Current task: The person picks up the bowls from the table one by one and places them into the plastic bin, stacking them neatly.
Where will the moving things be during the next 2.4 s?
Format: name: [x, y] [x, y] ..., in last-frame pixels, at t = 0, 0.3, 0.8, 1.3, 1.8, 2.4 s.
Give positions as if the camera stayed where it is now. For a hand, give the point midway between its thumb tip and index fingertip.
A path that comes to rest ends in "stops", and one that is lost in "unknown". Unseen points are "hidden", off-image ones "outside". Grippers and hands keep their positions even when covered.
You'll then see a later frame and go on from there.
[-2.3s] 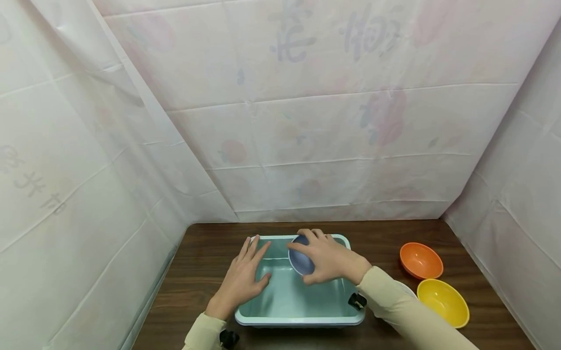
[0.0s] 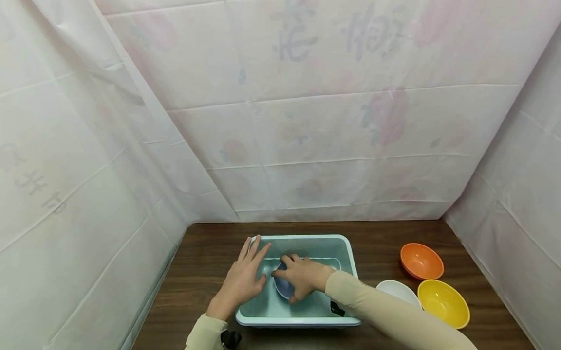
right hand: [271, 291] [271, 290] [272, 289] [277, 281] [285, 266] [314, 251]

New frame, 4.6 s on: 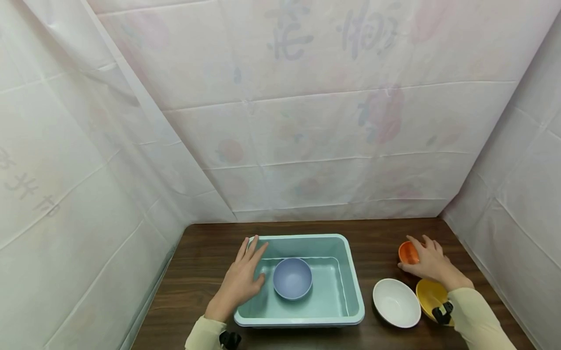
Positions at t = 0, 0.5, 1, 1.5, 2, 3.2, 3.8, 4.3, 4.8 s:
orange bowl: [417, 259] [417, 259] [416, 258] [416, 257] [413, 253] [389, 231] [378, 224] [368, 221] [358, 222]
right hand: [398, 252] [399, 252] [398, 254] [399, 254] [396, 250] [373, 230] [361, 225] [350, 221] [338, 223]

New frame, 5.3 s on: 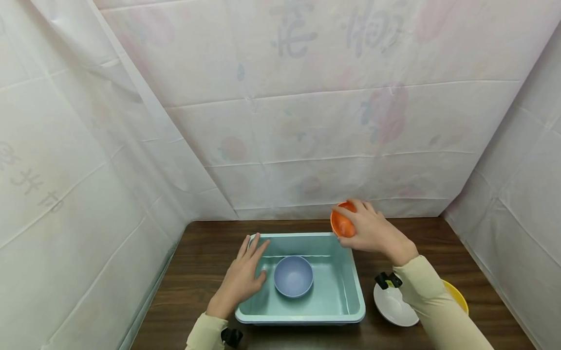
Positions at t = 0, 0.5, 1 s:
orange bowl: [348, 222] [337, 224] [327, 228]
right hand: [328, 223] [317, 229] [308, 233]

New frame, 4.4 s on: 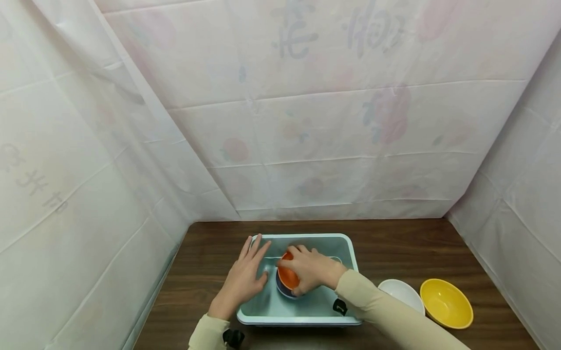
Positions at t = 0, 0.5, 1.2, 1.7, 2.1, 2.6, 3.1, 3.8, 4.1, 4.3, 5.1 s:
right hand: [274, 281] [273, 285] [273, 286] [275, 286] [276, 285] [277, 282] [283, 274] [296, 259] [307, 253] [314, 251] [351, 259]

